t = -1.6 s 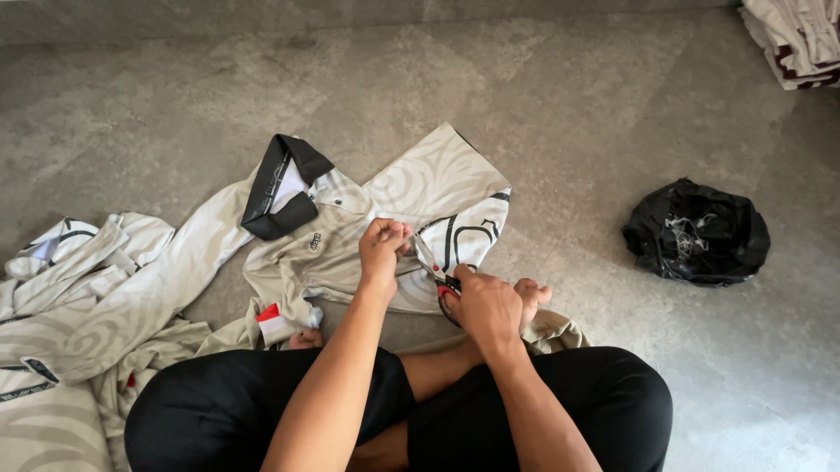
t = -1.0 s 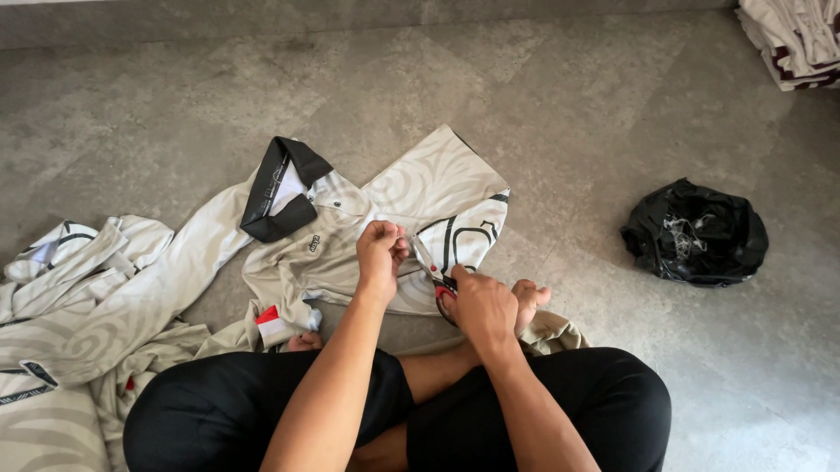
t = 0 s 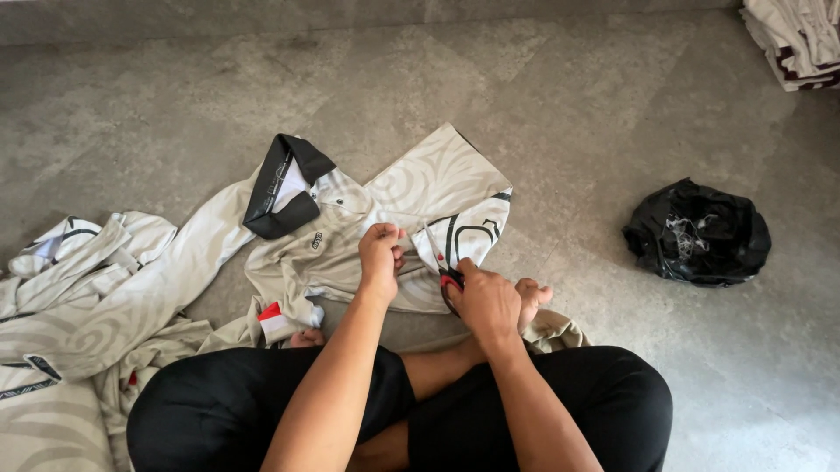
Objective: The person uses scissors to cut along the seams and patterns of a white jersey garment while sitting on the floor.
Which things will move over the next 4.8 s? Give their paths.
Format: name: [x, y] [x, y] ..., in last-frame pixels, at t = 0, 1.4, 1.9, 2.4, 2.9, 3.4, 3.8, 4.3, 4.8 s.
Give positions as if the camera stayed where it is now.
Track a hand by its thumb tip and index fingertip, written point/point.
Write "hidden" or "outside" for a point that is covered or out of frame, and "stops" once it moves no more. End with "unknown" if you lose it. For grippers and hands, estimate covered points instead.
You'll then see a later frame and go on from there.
red and black scissors: [445, 271] [717, 283] [706, 292] [695, 282] [694, 287] [677, 273] [596, 239] [485, 249] [470, 251]
white patterned jersey with black collar: [374, 220] [348, 224] [348, 224] [348, 224] [348, 224] [348, 224] [348, 224] [369, 230] [367, 235]
left hand: [396, 229]/[395, 230] [632, 247]/[632, 244] [717, 234]/[730, 232] [701, 233]/[730, 222] [738, 226]/[740, 233] [638, 217]/[650, 207] [428, 267]/[433, 239] [417, 269]/[410, 243] [436, 288]/[436, 282]
right hand: [453, 288]/[461, 277] [753, 285]/[705, 267] [727, 305]/[689, 275] [716, 295]/[673, 266] [713, 297]/[674, 270] [698, 279]/[657, 258] [615, 233]/[579, 230] [464, 267]/[482, 248] [444, 267]/[467, 248]

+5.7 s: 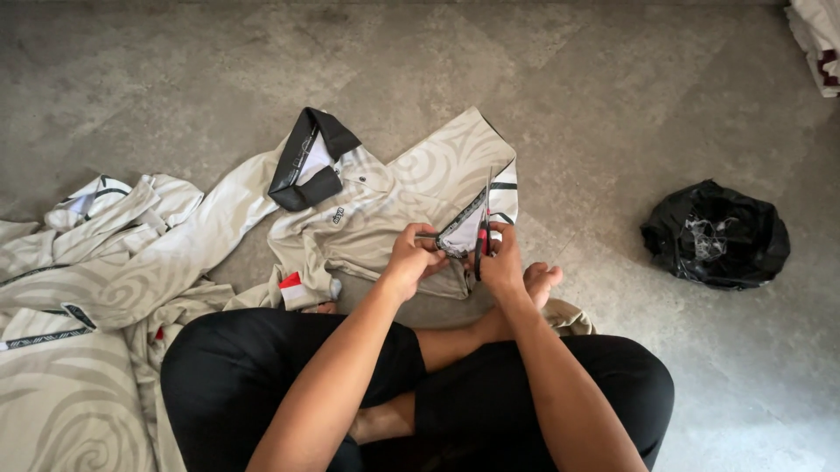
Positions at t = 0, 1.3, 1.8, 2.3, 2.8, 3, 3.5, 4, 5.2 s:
red and black scissors: [484, 232] [476, 264] [465, 282] [463, 276] stops
left hand: [441, 255]/[433, 232] [429, 228]/[429, 226] stops
right hand: [474, 257]/[489, 228] [483, 287]/[491, 270] [457, 295]/[455, 295] [451, 281]/[456, 296] [453, 281]/[457, 291] [451, 279]/[455, 288] [450, 283]/[452, 287] [449, 280]/[452, 285] [447, 287]/[450, 284]

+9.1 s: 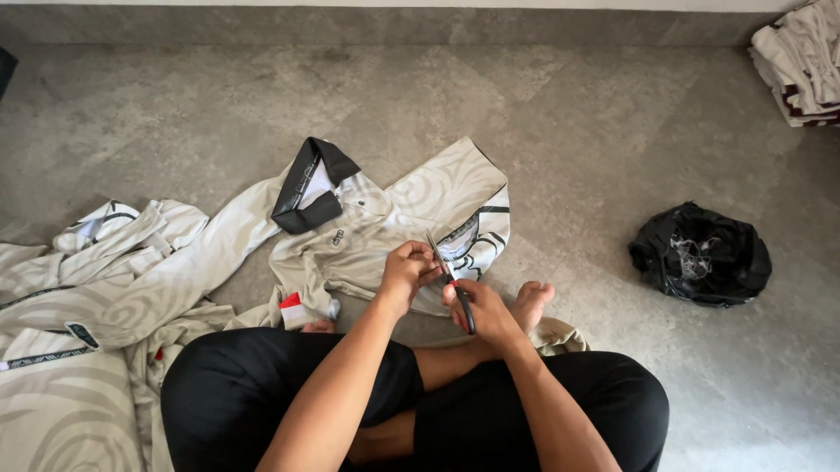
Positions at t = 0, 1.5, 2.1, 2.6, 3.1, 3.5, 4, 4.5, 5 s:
red and black scissors: [450, 281] [598, 261] [760, 281] [727, 274] [650, 254] [509, 245] [480, 259] [489, 259] [476, 263]
white patterned jersey with black collar: [386, 233] [369, 230] [369, 230] [369, 230] [369, 230] [365, 238] [381, 240] stops
left hand: [431, 254]/[432, 252] [488, 261]/[490, 277] [694, 265]/[697, 268] [706, 244]/[721, 230] [473, 257]/[478, 238] [402, 266]/[399, 254] [437, 273]/[430, 260] [433, 275]/[422, 262] [459, 304]/[461, 303]
right hand: [439, 287]/[449, 309] [586, 258]/[575, 273] [782, 304]/[714, 257] [740, 287]/[691, 249] [618, 248]/[635, 238] [484, 257]/[511, 238] [457, 273]/[485, 252] [465, 275]/[492, 250] [472, 274]/[482, 255]

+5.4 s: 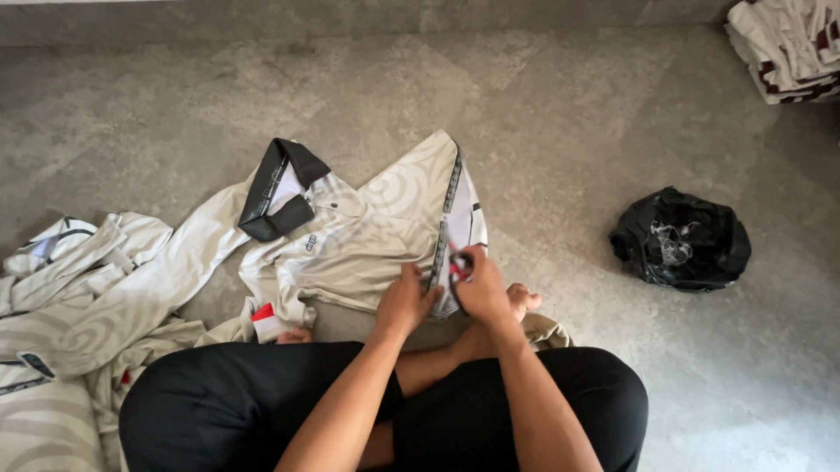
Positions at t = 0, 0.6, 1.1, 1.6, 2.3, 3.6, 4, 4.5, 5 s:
red and black scissors: [458, 262] [469, 265] [442, 266] [462, 250] [447, 252] [462, 241] [467, 234] [456, 240] [416, 295]
white patterned jersey with black collar: [361, 239] [357, 239] [353, 240] stops
left hand: [437, 290]/[419, 276] [399, 279]/[401, 263] [413, 291]/[403, 258] [395, 272]/[395, 259] [424, 284]/[411, 261] [389, 241]/[388, 239] [382, 238]/[390, 239] [404, 261]/[391, 238] [371, 241]/[372, 238]
right hand: [458, 277]/[461, 254] [472, 275]/[484, 252] [445, 277]/[447, 250] [462, 268]/[471, 234] [444, 258]/[453, 241] [462, 257]/[471, 235] [471, 252]/[480, 232] [446, 248]/[462, 231] [405, 295]/[400, 305]

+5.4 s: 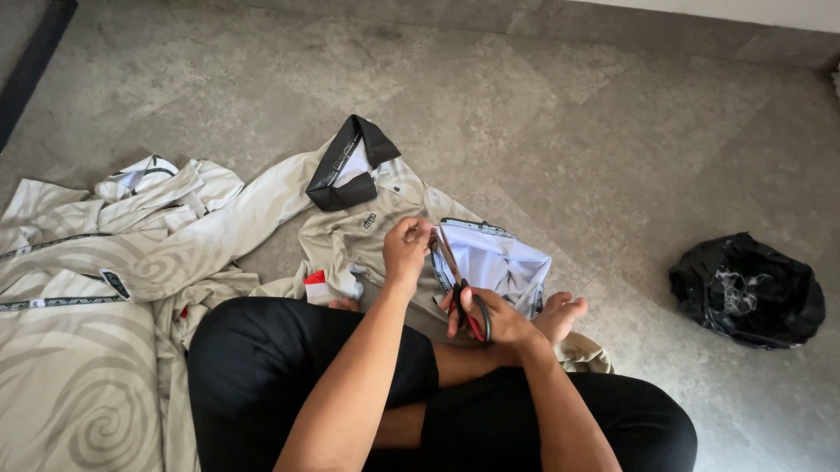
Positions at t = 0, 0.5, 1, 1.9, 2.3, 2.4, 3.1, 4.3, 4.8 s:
red and black scissors: [462, 286] [464, 287] [469, 286] [595, 265] [769, 316] [772, 343] [762, 336] [537, 277] [516, 287]
left hand: [427, 222]/[429, 221] [432, 228]/[433, 227] [433, 232]/[435, 232] [479, 266]/[478, 266] [636, 290]/[639, 286] [691, 296]/[694, 301] [778, 284]/[763, 273] [439, 276]/[418, 249] [436, 251]/[432, 251]
right hand: [461, 286]/[443, 311] [463, 290]/[447, 312] [464, 286]/[452, 313] [594, 265]/[577, 252] [812, 327]/[744, 289] [810, 360]/[759, 321] [774, 338]/[748, 313] [514, 299]/[541, 275] [500, 312]/[519, 286]

